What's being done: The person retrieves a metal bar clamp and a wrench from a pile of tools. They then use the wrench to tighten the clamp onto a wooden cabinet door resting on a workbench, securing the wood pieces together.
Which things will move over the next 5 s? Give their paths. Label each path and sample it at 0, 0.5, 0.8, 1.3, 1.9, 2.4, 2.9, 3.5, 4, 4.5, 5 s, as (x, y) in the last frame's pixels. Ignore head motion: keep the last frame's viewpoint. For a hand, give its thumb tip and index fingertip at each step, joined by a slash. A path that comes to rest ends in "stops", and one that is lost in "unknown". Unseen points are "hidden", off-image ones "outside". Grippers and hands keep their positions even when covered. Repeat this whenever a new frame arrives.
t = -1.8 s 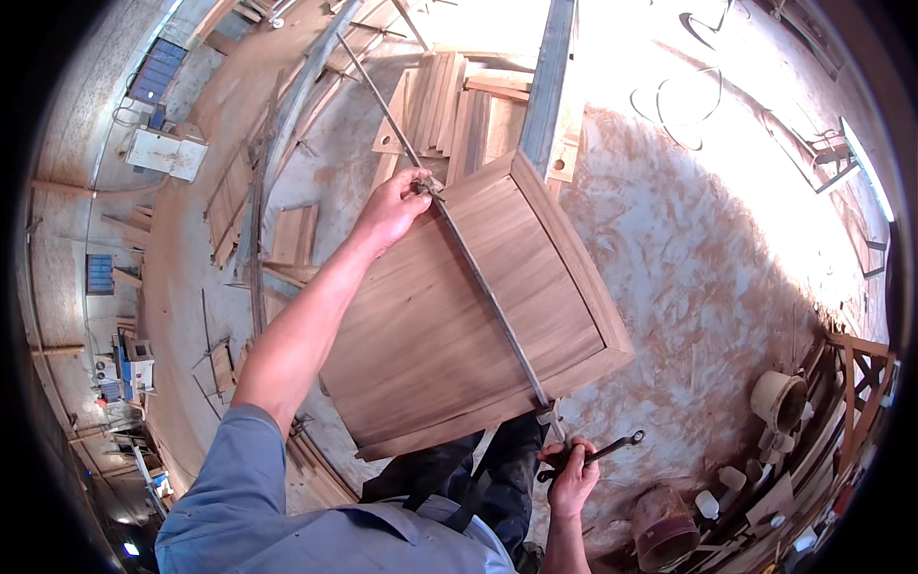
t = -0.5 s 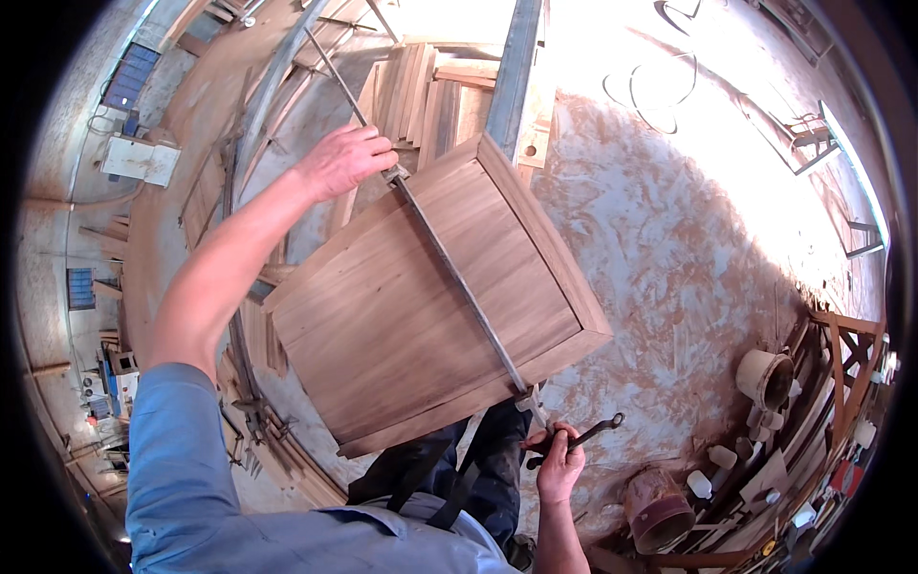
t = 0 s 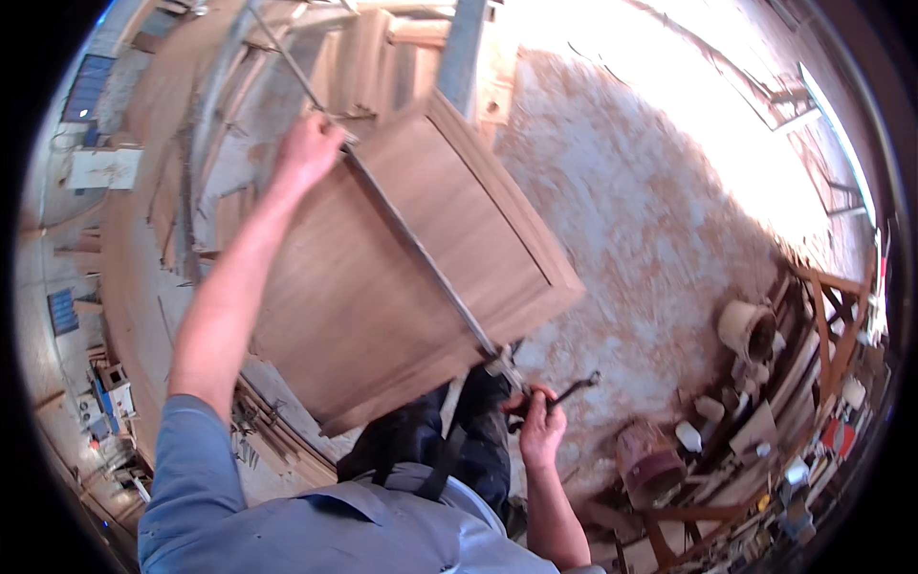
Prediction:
long metal bar clamp: (390, 207) (387, 207) (381, 196) (371, 194) (388, 192) (399, 193) (397, 188) (404, 194) (394, 203) (395, 210) (389, 206)
double-ended ring wrench: (554, 402) (556, 401) (559, 399) (602, 412) (394, 225) (363, 189) (308, 180) (307, 163) (375, 208) (424, 219) (417, 216)
left hand: (338, 128)/(329, 133) (341, 131)/(354, 119) (342, 134)/(366, 129) (433, 282)/(424, 257) (397, 242)/(397, 236) (364, 208)/(358, 182) (304, 190)/(301, 191) (305, 171)/(294, 170) (381, 219)/(363, 216) (422, 235)/(384, 209) (418, 234)/(383, 211)
right hand: (540, 392)/(527, 387) (541, 391)/(527, 388) (547, 389)/(535, 385) (587, 405)/(585, 394) (517, 379)/(532, 349) (507, 375)/(528, 358) (510, 371)/(521, 374) (510, 376)/(520, 373) (506, 377)/(519, 367) (536, 395)/(530, 382) (541, 386)/(517, 391)

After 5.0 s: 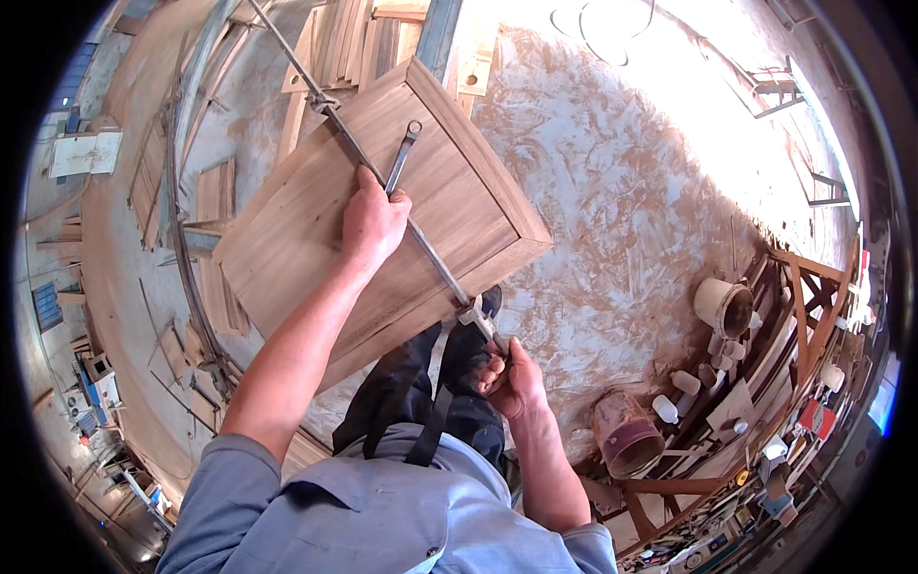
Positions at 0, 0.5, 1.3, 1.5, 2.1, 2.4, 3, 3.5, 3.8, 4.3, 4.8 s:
double-ended ring wrench: (394, 175) (401, 180) (408, 184) (401, 182) (401, 179) (402, 181) (405, 282) (380, 352) (323, 352) (319, 317) (402, 176)
left hand: (395, 192)/(362, 171) (398, 197)/(363, 174) (403, 201)/(368, 174) (399, 199)/(365, 174) (398, 197)/(366, 174) (398, 199)/(368, 173) (404, 303)/(382, 262) (381, 374)/(377, 352) (324, 360)/(323, 355) (331, 314)/(323, 317) (413, 180)/(398, 200)
right hand: (515, 342)/(492, 346) (492, 368)/(501, 360) (519, 358)/(529, 331) (495, 361)/(508, 343) (495, 357)/(496, 348) (497, 353)/(489, 347) (519, 351)/(509, 337) (527, 321)/(519, 308) (594, 323)/(586, 327) (565, 316)/(512, 334) (520, 320)/(494, 326)

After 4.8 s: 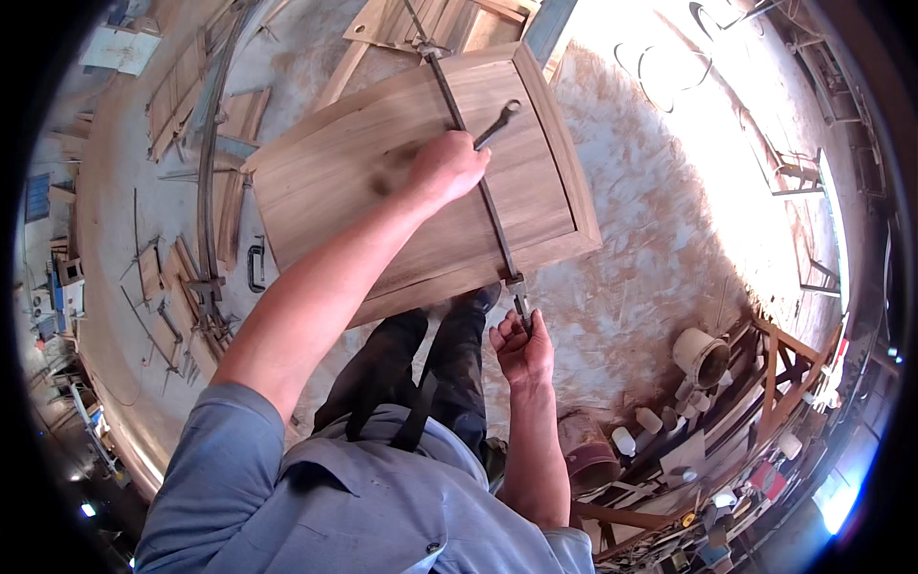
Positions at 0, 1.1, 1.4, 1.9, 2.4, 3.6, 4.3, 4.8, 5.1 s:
long metal bar clamp: (459, 122) (461, 118) (453, 110) (452, 108) (453, 112) (445, 112) (431, 107) (423, 119) (432, 109)
double-ended ring wrench: (478, 142) (468, 129) (467, 129) (469, 133) (458, 102) (443, 95) (435, 104) (426, 98) (437, 103)
left hand: (489, 149)/(465, 164) (474, 141)/(453, 172) (472, 140)/(453, 155) (472, 146)/(453, 175) (460, 115)/(443, 128) (450, 111)/(432, 121) (439, 116)/(420, 126) (430, 114)/(411, 132) (439, 116)/(421, 129)
right hand: (541, 311)/(516, 312) (494, 302)/(523, 282) (497, 297)/(516, 282) (518, 340)/(505, 327) (509, 335)/(508, 325) (504, 347)/(501, 341) (528, 347)/(530, 328) (496, 338)/(534, 300) (478, 299)/(492, 275)

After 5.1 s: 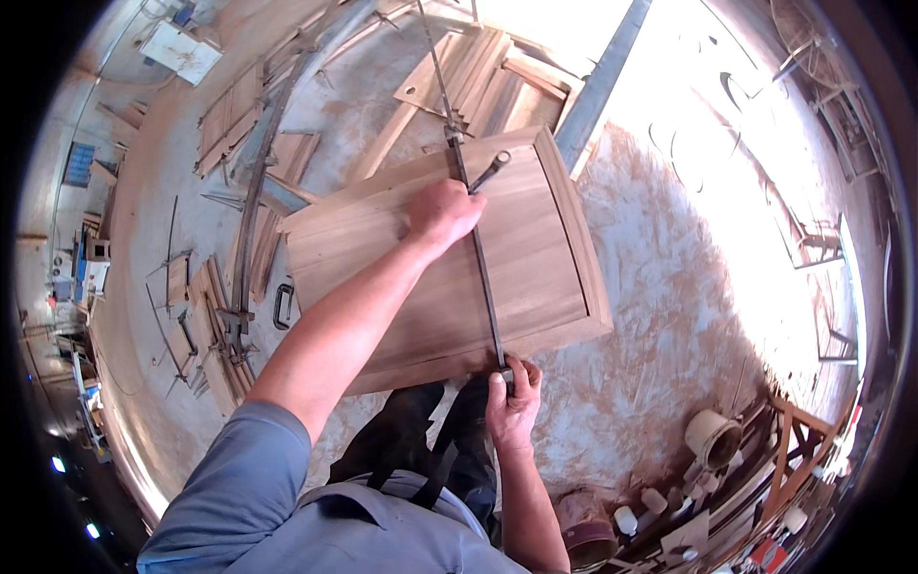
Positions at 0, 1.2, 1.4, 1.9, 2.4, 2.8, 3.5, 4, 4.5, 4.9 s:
long metal bar clamp: (469, 194) (429, 215) (430, 215) (431, 215) (428, 216) (429, 216) (423, 217) (428, 213) (460, 206) (444, 205)
double-ended ring wrench: (475, 185) (443, 231) (445, 230) (445, 231) (445, 234) (445, 232) (441, 232) (445, 237) (463, 258) (448, 343)
left hand: (476, 199)/(458, 209) (445, 242)/(427, 271) (446, 243)/(429, 268) (445, 245)/(430, 267) (446, 241)/(425, 267) (445, 242)/(430, 269) (443, 243)/(424, 269) (450, 246)/(430, 268) (472, 263)/(451, 272) (442, 369)/(440, 320)
right hand: (493, 378)/(509, 357) (494, 420)/(521, 408) (514, 445)/(495, 433) (486, 426)/(485, 413) (487, 447)/(489, 438) (536, 411)/(512, 416) (483, 418)/(494, 419) (484, 423)/(483, 418) (538, 418)/(547, 403) (444, 344)/(431, 342)

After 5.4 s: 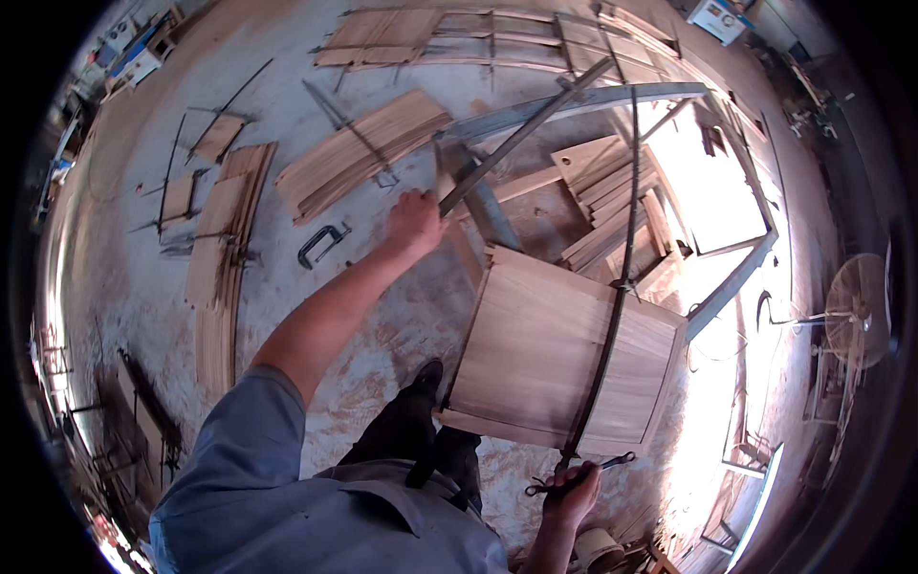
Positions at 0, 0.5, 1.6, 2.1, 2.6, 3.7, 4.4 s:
double-ended ring wrench: (579, 478) (557, 513) (593, 518) (543, 497) (539, 508) (640, 514) (705, 553)
long flat steel bar clamp: (480, 169) (484, 167) (436, 313) (479, 410) (479, 420) (533, 505) (588, 534)
left hand: (440, 220)/(431, 203) (443, 211)/(429, 202) (375, 431)/(371, 432) (391, 507)/(390, 501) (387, 509)/(387, 504) (403, 525)/(397, 524) (471, 551)/(470, 543)
right hand: (601, 466)/(586, 464) (572, 504)/(562, 502) (597, 510)/(588, 511) (555, 481)/(538, 477) (558, 492)/(538, 494) (651, 503)/(619, 500) (721, 548)/(729, 511)

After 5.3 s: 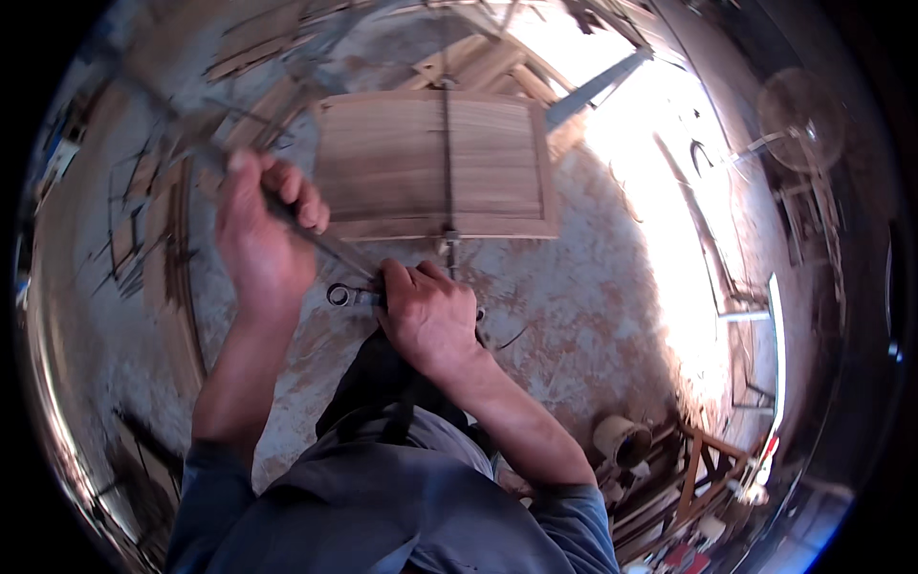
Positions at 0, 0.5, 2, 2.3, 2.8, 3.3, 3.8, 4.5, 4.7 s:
double-ended ring wrench: (404, 303) (515, 251) (613, 270) (620, 244) (619, 241) (602, 252) (607, 276) (594, 257) hidden
long flat steel bar clamp: (301, 227) (403, 236) (440, 249) (452, 225) (452, 227) (452, 236) (455, 237) (449, 231) (449, 231)
left hand: (241, 157)/(273, 161) (349, 263)/(354, 240) (328, 245)/(331, 224) (310, 240)/(317, 219) (310, 245)/(318, 223) (314, 247)/(319, 226) (318, 245)/(324, 223) stops
right hand: (390, 295)/(400, 290) (493, 259)/(487, 239) (613, 242)/(602, 254) (623, 222)/(608, 225) (623, 219)/(607, 220) (602, 223)/(591, 227) (610, 247)/(595, 254) (570, 247)/(566, 228) (571, 248)/(570, 230)

